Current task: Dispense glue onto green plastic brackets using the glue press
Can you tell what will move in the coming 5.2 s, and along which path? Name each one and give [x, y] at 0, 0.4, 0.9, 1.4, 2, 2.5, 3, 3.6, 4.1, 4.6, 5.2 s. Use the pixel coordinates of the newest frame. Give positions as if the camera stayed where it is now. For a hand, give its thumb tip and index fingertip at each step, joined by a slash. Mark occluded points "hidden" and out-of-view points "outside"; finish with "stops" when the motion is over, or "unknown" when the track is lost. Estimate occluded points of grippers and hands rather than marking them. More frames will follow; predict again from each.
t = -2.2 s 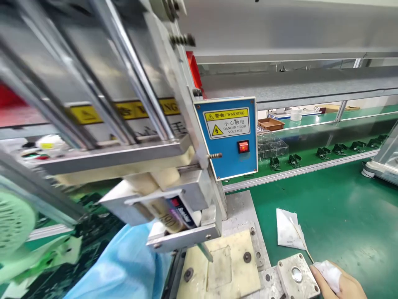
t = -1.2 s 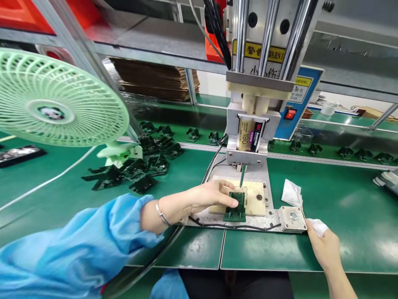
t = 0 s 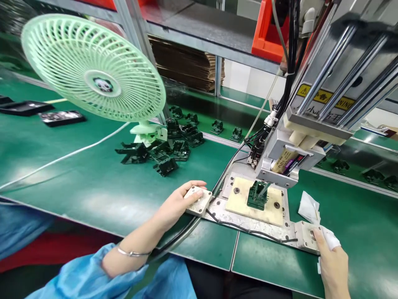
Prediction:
green plastic bracket: [257, 196] [257, 196] [257, 196] [257, 196] [257, 196] [257, 196] [257, 196] [257, 196] [257, 196] [259, 219] [263, 274]
crumpled white tissue: [330, 239] [330, 239] [326, 237] [325, 238] [330, 241] [334, 242] [337, 243] [334, 244] [333, 244] [332, 244] outside
left hand: [206, 189]/[206, 184] [206, 189]/[205, 186] [202, 188]/[197, 183] [205, 188]/[196, 183] [206, 191]/[201, 185] [208, 192]/[204, 186] [207, 192]/[202, 187] [208, 192]/[203, 188] [256, 207]/[249, 176] unknown
right hand: [313, 230]/[315, 236] [313, 228]/[315, 236] [312, 226]/[307, 231] [313, 228]/[308, 233] [314, 228]/[312, 228] unknown

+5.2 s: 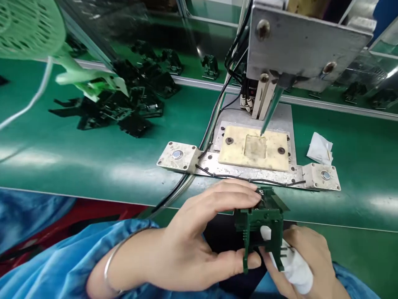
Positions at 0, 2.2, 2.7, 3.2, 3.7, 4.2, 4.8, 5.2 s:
crumpled white tissue: [296, 268] [341, 184] [342, 184] [342, 178] [338, 177] stops
right hand: [270, 249]/[272, 252] [329, 176]/[319, 175] [330, 176]/[320, 176] [325, 170]/[318, 174] [321, 169]/[317, 173] stops

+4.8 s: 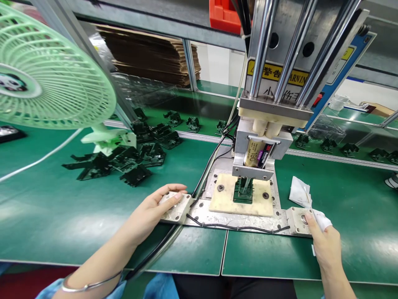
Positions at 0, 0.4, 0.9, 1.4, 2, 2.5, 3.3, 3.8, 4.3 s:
green plastic bracket: [243, 191] [243, 191] [243, 191] [243, 191] [243, 191] [243, 191] [243, 191] [244, 213] [246, 254]
crumpled white tissue: [322, 220] [322, 220] [322, 221] [323, 220] [323, 221] [323, 221] [323, 223] [325, 225] [326, 267]
left hand: [186, 191]/[186, 188] [186, 190]/[186, 189] [186, 191]/[186, 189] [188, 191]/[186, 189] [189, 190]/[186, 189] [191, 190]/[187, 189] [245, 201]/[241, 171] unknown
right hand: [305, 212]/[305, 217] [304, 212]/[305, 216] [305, 213]/[305, 218] [305, 213]/[306, 218] [305, 213]/[306, 219] [305, 212]/[306, 218] [305, 214]/[306, 220] [307, 216]/[309, 220] [291, 265]/[301, 247]

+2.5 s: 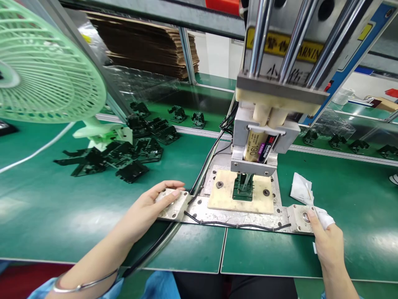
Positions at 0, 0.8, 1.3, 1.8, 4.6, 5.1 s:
green plastic bracket: [243, 188] [243, 188] [244, 211] [246, 256] hidden hidden
crumpled white tissue: [325, 218] [325, 220] [326, 222] [329, 266] hidden hidden
left hand: [187, 187]/[185, 186] [245, 199]/[240, 167] unknown
right hand: [306, 210]/[307, 215] [307, 211]/[307, 217] [308, 213]/[310, 217] [292, 264]/[302, 245] unknown

